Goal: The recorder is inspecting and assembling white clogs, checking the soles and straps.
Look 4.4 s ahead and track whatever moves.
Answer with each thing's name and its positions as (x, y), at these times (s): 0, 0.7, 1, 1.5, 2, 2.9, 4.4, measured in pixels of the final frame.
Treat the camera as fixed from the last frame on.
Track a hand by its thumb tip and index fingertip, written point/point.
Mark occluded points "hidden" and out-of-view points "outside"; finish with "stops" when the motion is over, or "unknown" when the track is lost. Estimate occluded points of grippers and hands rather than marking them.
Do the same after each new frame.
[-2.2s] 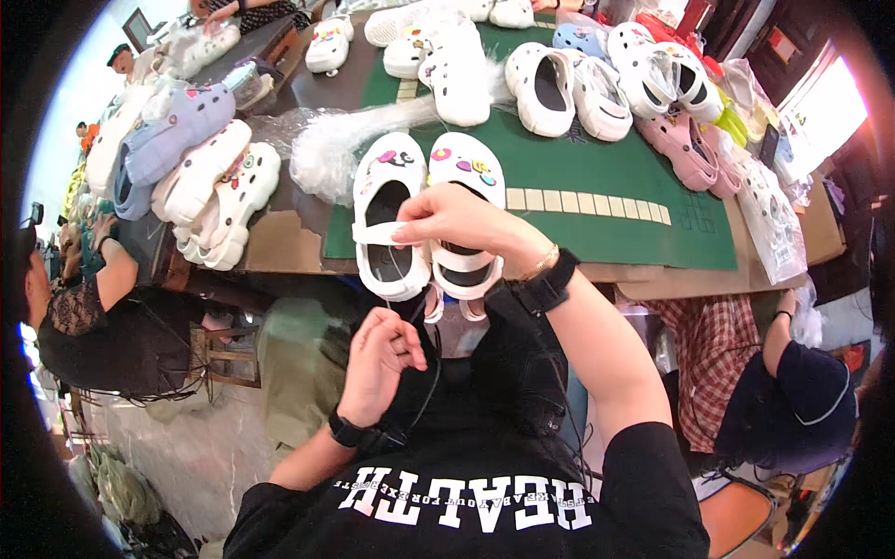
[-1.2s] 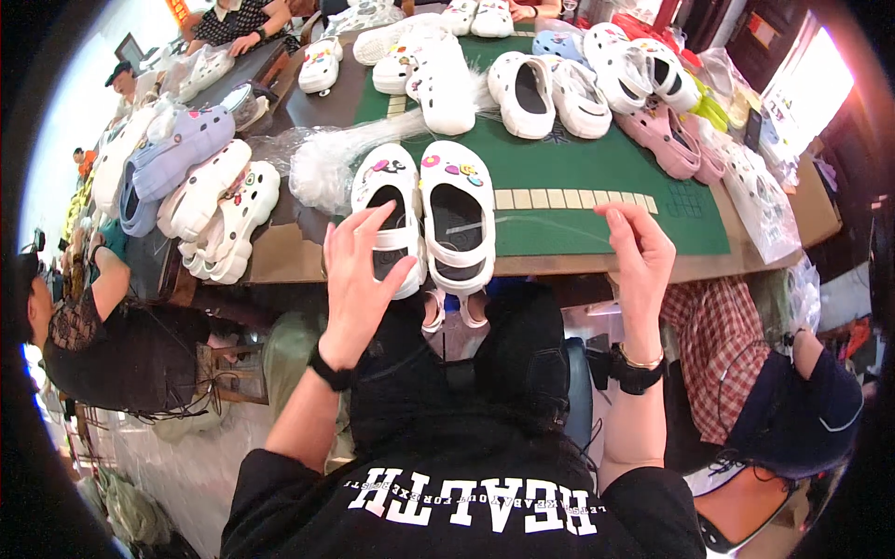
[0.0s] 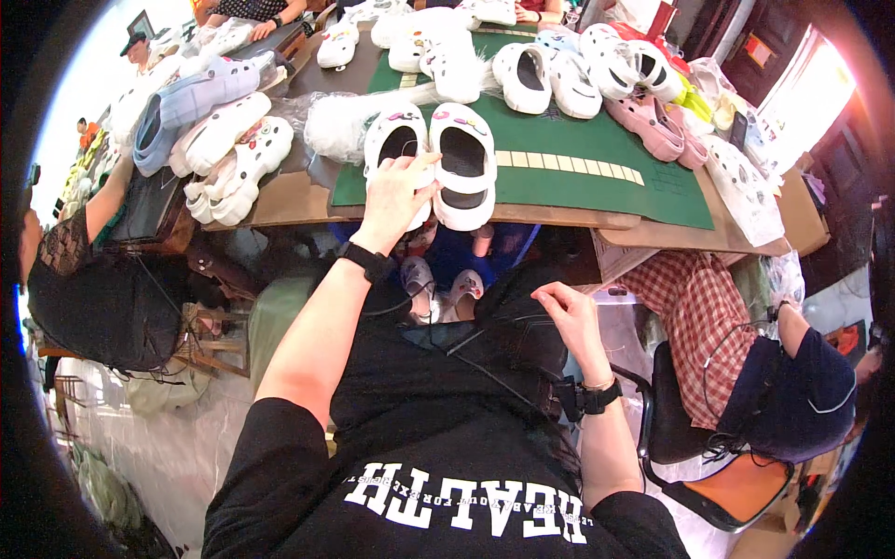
white clog with pink and dark charms: (396, 157) (401, 158) (392, 157) (380, 157) (397, 155) (395, 153) (389, 270)
white clog with pink and yellow charms: (461, 165) (469, 165) (460, 162) (446, 156) (463, 159) (462, 163) (477, 274)
white clog with flower charms: (417, 284) (417, 284) (417, 284) (417, 284) (417, 284) (430, 254) (622, 225)
white clog with red and blue charms: (466, 291) (463, 274) (483, 261) (482, 252) (510, 243) (479, 261) (677, 165)
left hand: (436, 187)/(436, 157) (450, 189)/(449, 159) (450, 178)/(450, 147) (444, 180)/(444, 155) (447, 175)/(443, 149) (442, 179)/(440, 150) (430, 277)/(417, 257)
right hand: (541, 295)/(541, 293) (461, 294)/(458, 266) (462, 308)/(474, 305) (481, 306)/(484, 308) (485, 291)/(488, 292) (458, 221)/(457, 233) (733, 130)/(734, 169)

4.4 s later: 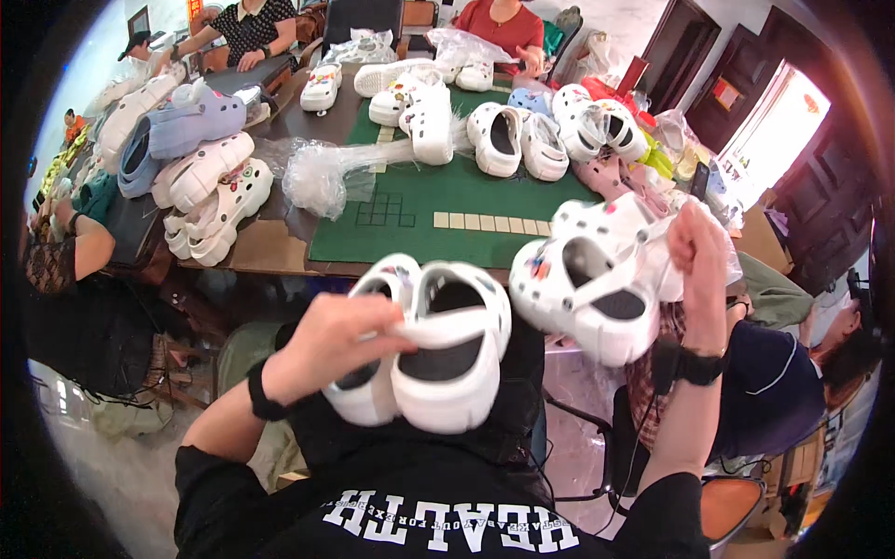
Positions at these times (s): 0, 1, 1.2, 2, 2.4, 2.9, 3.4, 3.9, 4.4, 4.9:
white clog with pink and dark charms: (371, 335) (403, 330) hidden hidden hidden hidden hidden hidden hidden hidden
white clog with pink and yellow charms: (450, 342) (434, 344) (411, 316) hidden hidden hidden hidden hidden hidden hidden
white clog with flower charms: (580, 298) (538, 226) (536, 232) (291, 332) (219, 385) (254, 414) stops
white clog with red and blue charms: (632, 245) (573, 195) (582, 207) (363, 261) (219, 308) (234, 378) stops
left hand: (408, 342)/(396, 324) (407, 359)/(404, 351) (359, 336)/(362, 326) (322, 356)/(306, 314) (198, 414)/(198, 400) (266, 397)/(252, 392) (400, 405)/(376, 402) (432, 303)/(431, 310) (338, 313)/(344, 317) (343, 372)/(340, 371)
right hand: (689, 203)/(687, 237) (633, 155)/(634, 183) (622, 157)/(624, 183) (384, 226)/(406, 265) (180, 355)/(194, 361) (299, 365)/(284, 353) (488, 332)/(479, 325) (524, 338)/(516, 333) (558, 343)/(550, 338) (519, 316)/(514, 314)

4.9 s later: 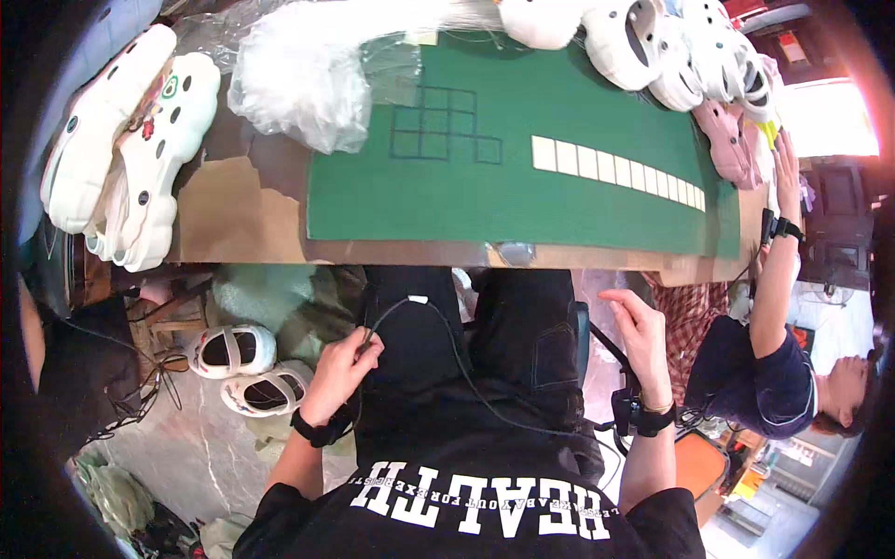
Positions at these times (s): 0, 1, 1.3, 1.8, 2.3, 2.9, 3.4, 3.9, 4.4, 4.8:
left hand: (377, 350)/(372, 346) (370, 330)/(356, 333) (377, 325)/(361, 326) (371, 325)/(356, 325) (371, 323)/(357, 323) (362, 322)/(351, 323) (374, 317)/(362, 319) (357, 317)/(345, 324) (348, 314)/(335, 322) (349, 311)/(338, 319)
right hand: (614, 306)/(607, 297) (569, 283)/(560, 275) (559, 299)/(551, 291) (546, 317)/(537, 309) (541, 328)/(532, 319) (532, 340)/(524, 333) (511, 349)/(503, 341) stops

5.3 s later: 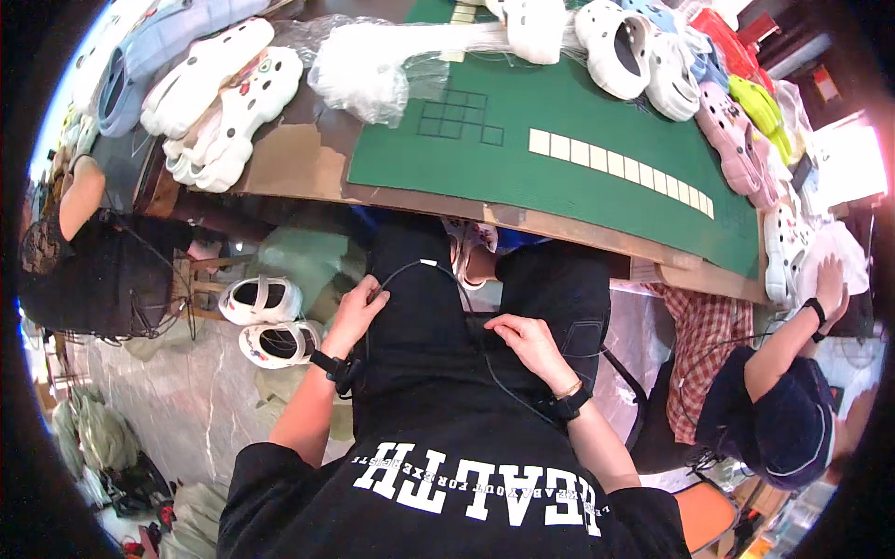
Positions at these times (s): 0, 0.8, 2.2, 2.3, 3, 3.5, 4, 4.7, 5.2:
white clog with flower charms: (281, 344) (281, 344) (289, 344) (286, 344) (281, 330) (285, 327) (296, 341) (438, 305) (452, 300)
white clog with red and blue charms: (260, 300) (260, 300) (260, 300) (260, 300) (256, 292) (261, 288) (286, 280) (513, 325) (525, 305)
thin clear plastic tie: hidden hidden hidden hidden hidden hidden hidden (516, 387) (577, 380)
left hand: (386, 292)/(373, 293) (403, 303)/(391, 301) (280, 330)/(265, 318) (291, 333)/(276, 320) (273, 300)/(270, 297) (269, 291)/(257, 282) (273, 322)/(262, 312) (464, 401)/(488, 386) (480, 411)/(503, 399)
right hand: (497, 330)/(489, 327) (480, 329)/(473, 327) (539, 311)/(530, 304) (544, 309)/(535, 301) (557, 316)/(548, 309) (564, 321)/(555, 314) (562, 315)/(552, 309) (534, 364)/(531, 362) (487, 361)/(502, 364)

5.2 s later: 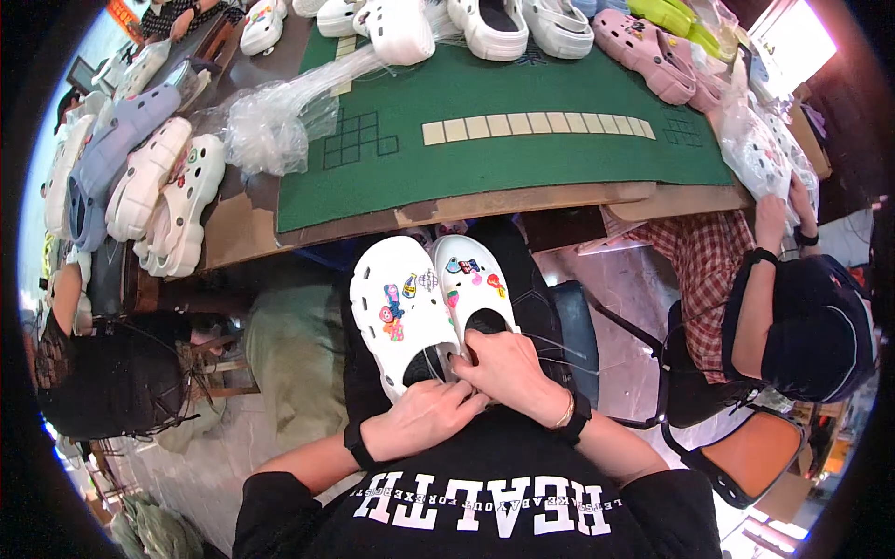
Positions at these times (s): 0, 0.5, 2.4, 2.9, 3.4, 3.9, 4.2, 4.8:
white clog with flower charms: (403, 310) (569, 300) (477, 276) (606, 289) hidden hidden hidden hidden
white clog with red and blue charms: (475, 293) (621, 322) (538, 263) (651, 291) hidden hidden hidden hidden
left hand: (467, 412)/(485, 394) (469, 391)/(500, 378) (315, 320)/(326, 311) (334, 278)/(346, 272) (377, 315)/(382, 309) (393, 302)/(396, 293) (389, 308)/(393, 297) (380, 314)/(385, 306)
right hand: (457, 360)/(477, 359) (605, 331)/(611, 335) (520, 271)/(533, 266) (645, 289)/(649, 291) (596, 199)/(599, 196) (597, 197)/(599, 195) (616, 263)/(614, 252) (599, 274)/(593, 268)

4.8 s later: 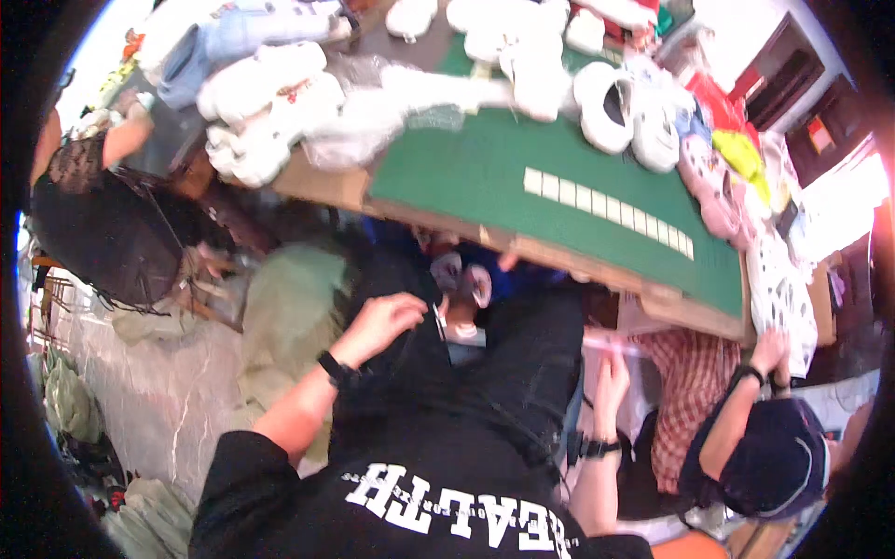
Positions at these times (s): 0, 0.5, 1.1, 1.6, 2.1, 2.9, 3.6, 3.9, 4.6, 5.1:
white clog with pink and dark charms: hidden hidden hidden hidden (457, 299) (443, 322) (565, 331) (599, 356) (519, 341) (516, 187)
white clog with pink and yellow charms: hidden hidden hidden (459, 267) (433, 256) (482, 300) (748, 272) (798, 270) (744, 247) (590, 212)
left hand: (418, 315)/(424, 310) (446, 314)/(451, 310) (418, 261)/(428, 263) (476, 268)/(451, 256) (433, 256)/(414, 256) (451, 307)/(452, 282) (530, 353)/(534, 300) (591, 355)/(577, 319) (498, 330)/(521, 302) (497, 175)/(493, 167)
right hand: (607, 360)/(604, 354) (604, 368)/(597, 360) (643, 378)/(638, 375) (667, 404)/(662, 401) (674, 402)/(671, 396) (483, 347)/(479, 332) (714, 307)/(748, 282) (760, 310)/(789, 276) (727, 266)/(729, 270) (597, 206)/(595, 206)

